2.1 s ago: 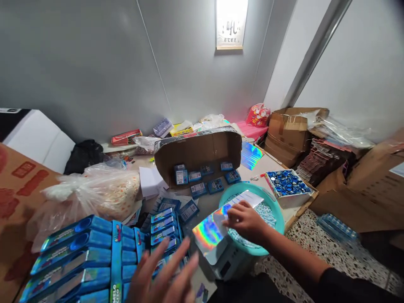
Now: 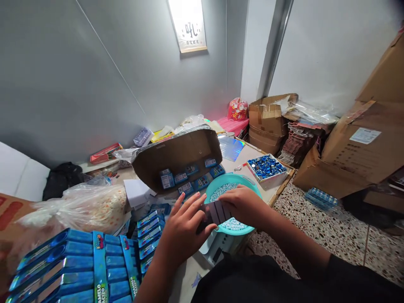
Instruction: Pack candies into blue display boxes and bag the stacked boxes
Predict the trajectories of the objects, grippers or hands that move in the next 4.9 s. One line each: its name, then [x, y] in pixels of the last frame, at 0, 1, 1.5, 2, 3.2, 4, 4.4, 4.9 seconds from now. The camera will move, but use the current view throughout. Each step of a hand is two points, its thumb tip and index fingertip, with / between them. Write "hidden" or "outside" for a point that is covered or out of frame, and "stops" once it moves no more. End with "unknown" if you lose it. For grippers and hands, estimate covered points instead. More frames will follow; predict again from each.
holographic sticker sheet: [213, 213] [201, 212] [198, 214] [201, 219] [211, 200] [201, 205] [203, 204] [204, 209]
left hand: [211, 224]/[203, 223] [194, 216]/[199, 205] [193, 216]/[192, 207] [190, 219]/[194, 215] [204, 244]/[210, 247] [201, 219]/[202, 223] [203, 231]/[201, 237] [199, 233]/[198, 241]

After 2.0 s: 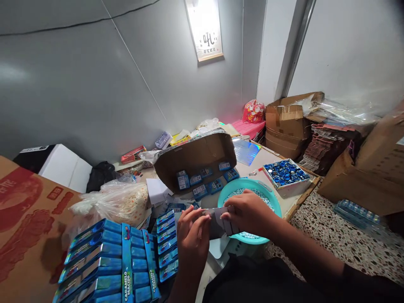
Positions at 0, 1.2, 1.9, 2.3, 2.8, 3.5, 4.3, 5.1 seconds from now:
holographic sticker sheet: [216, 222] [225, 204] [214, 210] [217, 209] [218, 214] [240, 209] [251, 205] [251, 205]
left hand: [205, 222]/[209, 218] [219, 248]/[225, 252] [216, 223]/[217, 226] [218, 235]/[216, 241] [214, 236]/[213, 244] [208, 240]/[203, 246] [202, 228]/[193, 234] [204, 236]/[195, 242]

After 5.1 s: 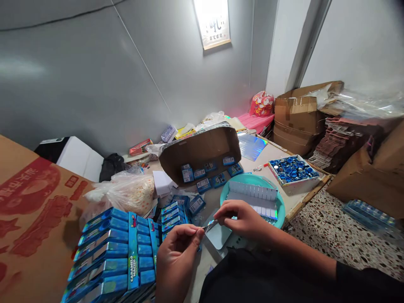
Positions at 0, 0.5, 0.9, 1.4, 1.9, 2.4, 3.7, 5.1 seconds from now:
holographic sticker strip: [209, 226] [210, 249] [183, 253] [144, 260] [127, 272] [104, 260] [103, 229] [84, 291]
left hand: [203, 230]/[194, 235] [196, 264]/[185, 274] unknown
right hand: [221, 221]/[213, 223] [222, 234]/[216, 240] [229, 205]/[220, 195] [163, 279]/[165, 253] [120, 281]/[137, 271] [116, 242]/[121, 249] [115, 216]/[124, 224] outside/[84, 283]

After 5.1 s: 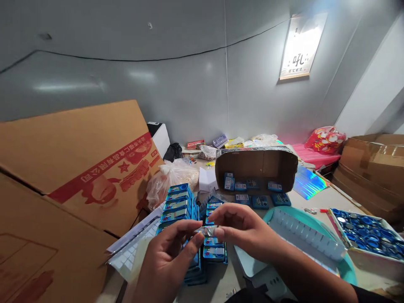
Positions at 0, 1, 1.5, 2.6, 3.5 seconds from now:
holographic sticker strip: [208, 231] [197, 227] [195, 226] [196, 230] [191, 244]
left hand: [200, 233]/[197, 228] [192, 228]/[189, 225] [194, 229]/[195, 227] [186, 226]/[190, 229] [187, 244]/[189, 233]
right hand: [213, 236]/[210, 225] [199, 233]/[197, 237] [198, 227]/[197, 236] [197, 229]/[200, 240] [192, 244]/[194, 253]

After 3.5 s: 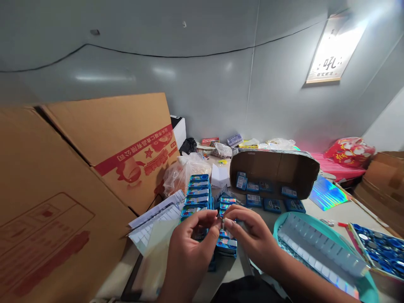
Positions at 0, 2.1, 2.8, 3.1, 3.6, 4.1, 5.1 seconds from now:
holographic sticker sheet: [321, 254] [311, 245] [312, 243] [314, 247] [307, 263] [319, 279] [334, 259]
left hand: [219, 221]/[217, 214] [206, 298]/[214, 291] [250, 272]/[259, 275] [301, 238]/[298, 228] [310, 244]/[312, 234] [335, 268]/[362, 268] [277, 229]/[257, 219]
right hand: [225, 221]/[225, 230] [323, 239]/[324, 230] [342, 251]/[327, 245] [361, 269]/[360, 271] [362, 277]/[357, 281] [381, 285]/[368, 286] [311, 226]/[302, 218]

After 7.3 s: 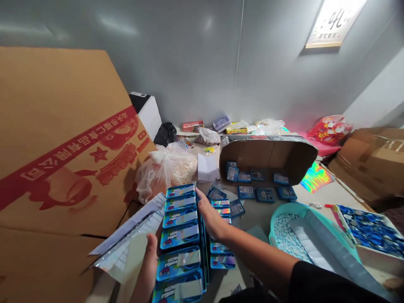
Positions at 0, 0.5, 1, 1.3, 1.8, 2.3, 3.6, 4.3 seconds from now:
holographic sticker sheet: [325, 251] [325, 251] [325, 251] [325, 251] [331, 236] [275, 252] [302, 254] [372, 299]
stack of blue candy display boxes: [180, 237] [254, 243] [231, 232] stops
left hand: [153, 224]/[170, 211] [242, 223]/[239, 208] [224, 218]/[223, 203] [224, 219]/[222, 206] [283, 253]/[258, 223] [285, 271]/[270, 246] [212, 286]/[214, 292] [195, 281]/[185, 277]
right hand: [201, 200]/[194, 187] [265, 207]/[249, 187] [236, 210]/[228, 196] [277, 218]/[271, 204] [371, 261]/[347, 244] [321, 290]/[312, 243] [323, 251]/[304, 238] [226, 280]/[220, 250]

